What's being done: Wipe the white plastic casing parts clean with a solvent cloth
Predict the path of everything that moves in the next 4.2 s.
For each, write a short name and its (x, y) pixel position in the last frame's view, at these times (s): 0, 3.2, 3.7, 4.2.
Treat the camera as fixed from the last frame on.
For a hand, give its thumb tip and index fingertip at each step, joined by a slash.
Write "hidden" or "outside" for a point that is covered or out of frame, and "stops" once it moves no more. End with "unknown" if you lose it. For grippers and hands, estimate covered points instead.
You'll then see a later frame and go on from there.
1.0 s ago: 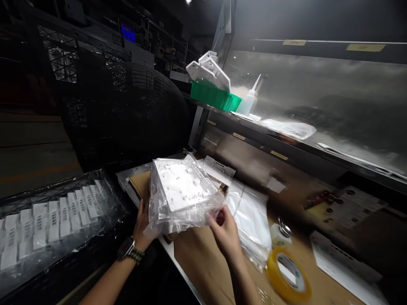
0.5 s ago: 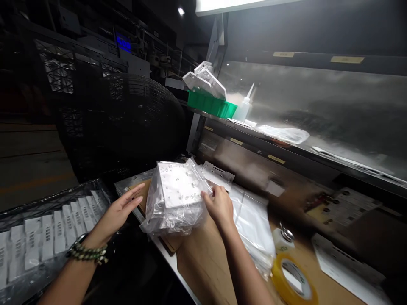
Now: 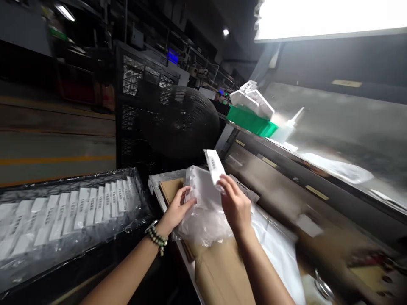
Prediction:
white plastic casing in clear bag: (207, 180) (71, 213) (124, 219) (132, 216)
left hand: (194, 196)/(191, 187) (46, 254)/(41, 210) (126, 218)/(121, 220) (138, 213)/(136, 208)
right hand: (225, 191)/(217, 183) outside/(231, 278) unknown

